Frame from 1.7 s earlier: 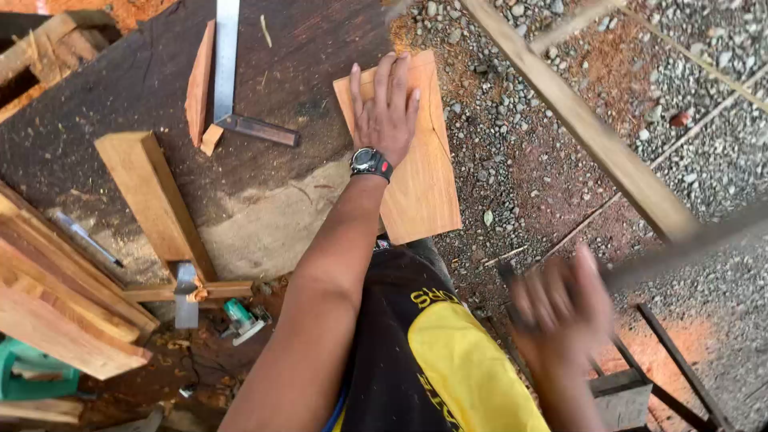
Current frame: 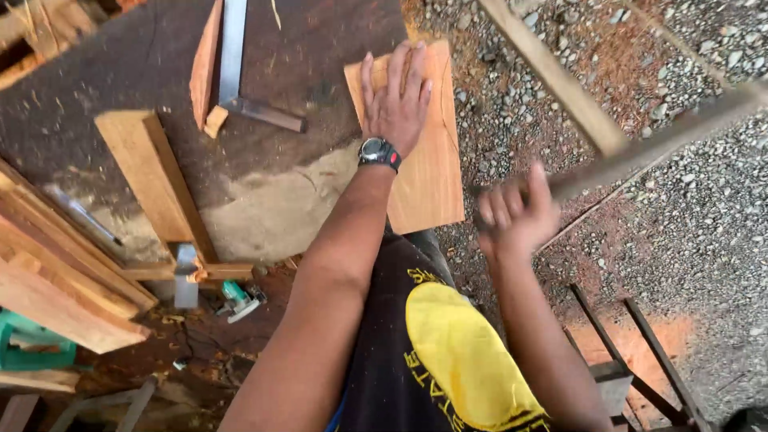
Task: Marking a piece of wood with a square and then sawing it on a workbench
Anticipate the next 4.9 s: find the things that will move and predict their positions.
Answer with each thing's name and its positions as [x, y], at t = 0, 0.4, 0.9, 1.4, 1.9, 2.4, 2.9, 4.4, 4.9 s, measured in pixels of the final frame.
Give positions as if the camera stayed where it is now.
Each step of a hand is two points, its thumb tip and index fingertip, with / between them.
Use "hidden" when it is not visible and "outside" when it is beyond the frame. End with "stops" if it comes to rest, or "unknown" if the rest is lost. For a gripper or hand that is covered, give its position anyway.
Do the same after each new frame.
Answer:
wooden frame bow saw: [564, 86] [629, 171] [633, 172] [571, 104] [551, 87] [603, 149] [638, 184] [551, 100] [584, 149]
right hand: [538, 184]/[530, 223] [679, 399]/outside [623, 318]/[618, 371] [539, 189]/[535, 220] [532, 173]/[523, 211] [585, 266]/[579, 310] [684, 413]/outside [516, 178]/[509, 210] [576, 264]/[561, 299]

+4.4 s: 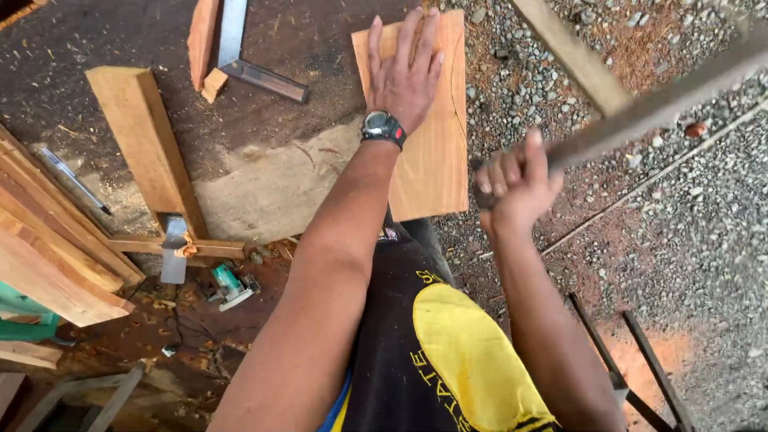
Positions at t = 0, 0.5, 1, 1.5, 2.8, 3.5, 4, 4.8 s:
wooden frame bow saw: [582, 66] [613, 122] [653, 170] [636, 159] [633, 148] [650, 178] [608, 107] [653, 183]
right hand: [536, 153]/[526, 188] [596, 247]/[577, 285] [664, 384]/[645, 424] [613, 287]/[595, 353] [615, 300]/[603, 341] [643, 363]/[632, 423] [576, 222]/[563, 263] [666, 384]/outside

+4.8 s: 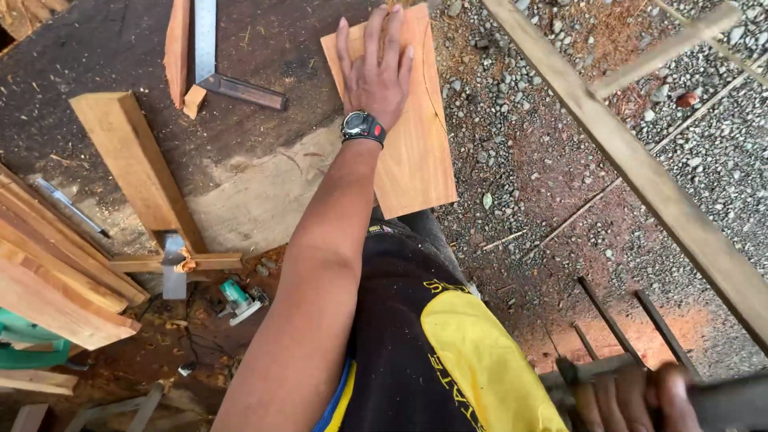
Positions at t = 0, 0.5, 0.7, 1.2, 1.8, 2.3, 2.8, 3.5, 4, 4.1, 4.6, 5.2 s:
wooden frame bow saw: [630, 156] [579, 101] [622, 158] [603, 143] [571, 110] [542, 62] [566, 104] [540, 68] [612, 153] [559, 90] [609, 158] [613, 163]
right hand: [663, 355]/[644, 415] [562, 213]/[558, 261] [641, 351]/[627, 396] [595, 277]/[589, 324] [556, 217]/[553, 263] [501, 141]/[501, 167] [538, 230]/[536, 242] [514, 153]/[510, 189] [611, 309]/[604, 362] [540, 208]/[535, 245] [624, 333]/[611, 367] [613, 303]/[608, 351]

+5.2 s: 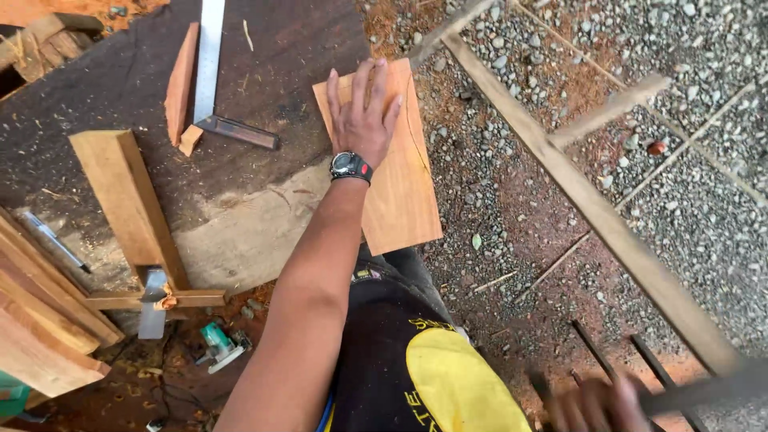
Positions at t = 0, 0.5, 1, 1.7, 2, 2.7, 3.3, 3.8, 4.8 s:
wooden frame bow saw: [594, 204] [602, 209] [533, 146] [554, 166] [515, 142] [506, 139] [517, 154] [581, 216] [541, 154]
left hand: [399, 90]/[383, 57] [398, 90]/[382, 58] [401, 91]/[383, 59] [400, 94]/[383, 65] [397, 96]/[379, 66] [391, 92]/[373, 66] [391, 94]/[373, 65] [396, 95]/[377, 74] [392, 89]/[377, 58]
right hand: [605, 342]/[605, 392] [642, 390]/outside [530, 257]/[527, 291] [540, 296]/[551, 338] [504, 227]/[503, 262] [505, 238]/[501, 266] [528, 306]/[517, 309] [615, 389]/[598, 424] [509, 224]/[502, 257]

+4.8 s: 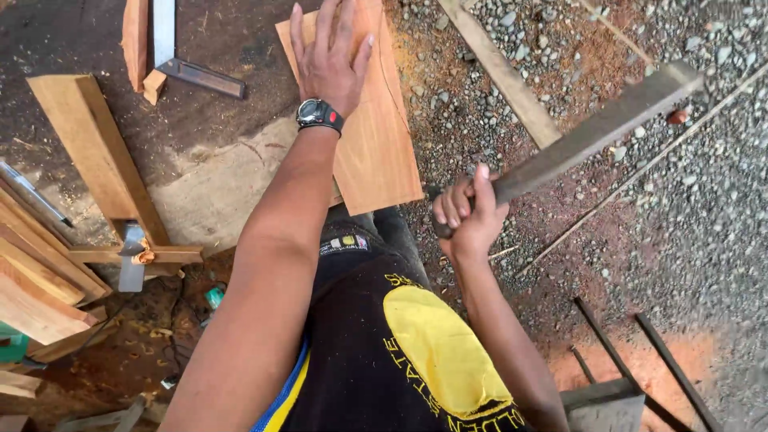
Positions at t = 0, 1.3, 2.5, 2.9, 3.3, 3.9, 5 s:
wooden frame bow saw: [518, 96] [534, 116] [526, 234] [560, 215] [550, 165] [581, 137] [511, 69]
flat wooden board with curved marking: [360, 106] [361, 109] [350, 101] [337, 106] [337, 98] stops
left hand: [369, 32]/outside [366, 33]/outside [410, 104]/[422, 72] [399, 127]/[400, 104] [396, 116]/[410, 111] [396, 113]/[402, 110] [393, 112]/[401, 112]
right hand: [482, 176]/[475, 213] [504, 201]/[489, 243] [481, 277]/[473, 301] [517, 318]/[492, 350] [507, 268]/[488, 299] [590, 307]/[562, 356] [487, 134]/[477, 175]

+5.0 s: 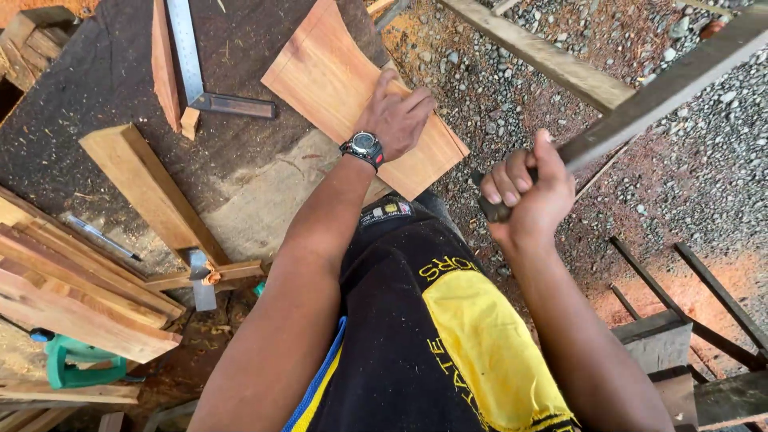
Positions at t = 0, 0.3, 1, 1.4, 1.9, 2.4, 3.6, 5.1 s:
wooden frame bow saw: [564, 70] [626, 124] [632, 144] [549, 71] [559, 82] [626, 138] [629, 147] hidden
right hand: [544, 138]/[537, 178] [648, 259]/[637, 314] [660, 299]/[648, 380] [526, 148]/[522, 189] [547, 183]/[541, 230] [644, 301]/[625, 362] [678, 353]/[661, 400] unknown

